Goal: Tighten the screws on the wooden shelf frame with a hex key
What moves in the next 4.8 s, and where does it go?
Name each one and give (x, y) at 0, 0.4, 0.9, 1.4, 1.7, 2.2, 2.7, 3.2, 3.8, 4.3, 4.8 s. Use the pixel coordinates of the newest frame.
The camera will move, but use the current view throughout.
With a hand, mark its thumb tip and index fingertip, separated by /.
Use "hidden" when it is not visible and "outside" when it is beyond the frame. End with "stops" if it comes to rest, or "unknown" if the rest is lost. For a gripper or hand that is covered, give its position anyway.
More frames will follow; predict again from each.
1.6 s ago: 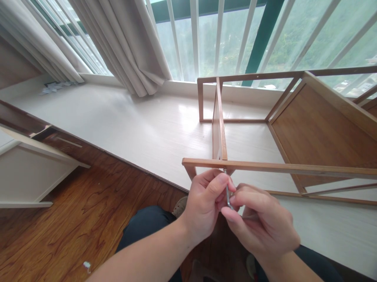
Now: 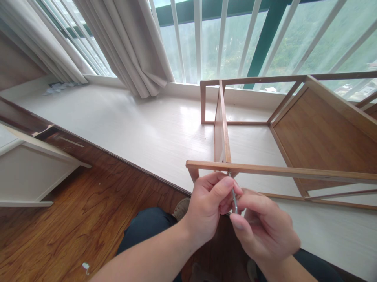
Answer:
right hand: (229, 212)/(234, 214) (226, 207)/(235, 213) (233, 210)/(235, 216) (243, 209)/(228, 209) (241, 211)/(231, 210) (238, 214)/(233, 212) (239, 206)/(234, 208) (240, 206)/(231, 209) (239, 215)/(233, 212) (239, 211)/(233, 212) (241, 207)/(230, 207)

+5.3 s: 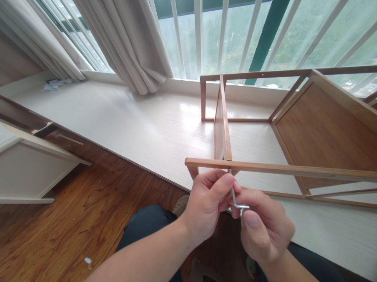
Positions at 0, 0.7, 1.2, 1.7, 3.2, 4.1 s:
silver L-shaped hex key: (234, 197) (235, 197) (233, 196) (234, 197) (240, 194) (240, 191)
left hand: (234, 173)/(237, 193) (234, 173)/(239, 193) (235, 174)/(237, 194) (233, 173)/(239, 193) (243, 166)/(252, 191) (234, 147)/(268, 181)
right hand: (242, 214)/(230, 205) (242, 209)/(231, 206) (241, 204)/(230, 205) (242, 216)/(232, 205) unknown

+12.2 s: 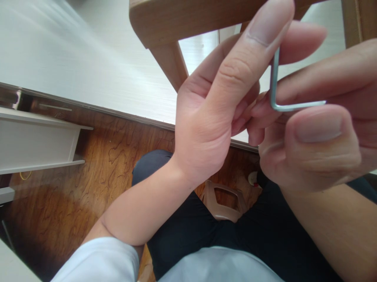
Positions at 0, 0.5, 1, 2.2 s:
silver L-shaped hex key: (274, 82) (281, 78) (273, 81) (274, 82)
left hand: (179, 106)/(233, 109) (171, 107)/(217, 103) (205, 53)/(259, 35) (201, 51)/outside

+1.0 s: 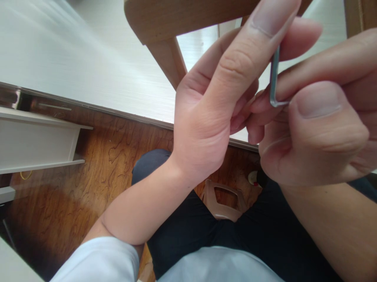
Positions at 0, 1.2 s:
left hand: (205, 50)/(260, 31) (200, 48)/outside

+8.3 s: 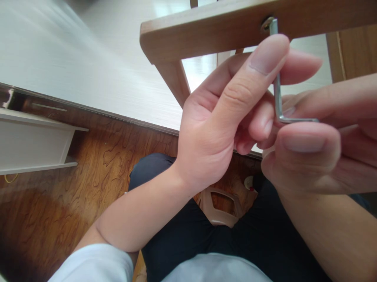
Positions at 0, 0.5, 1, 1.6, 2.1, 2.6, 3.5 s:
silver L-shaped hex key: hidden (268, 89) (264, 106) (253, 114) (252, 114) (255, 112) (265, 102)

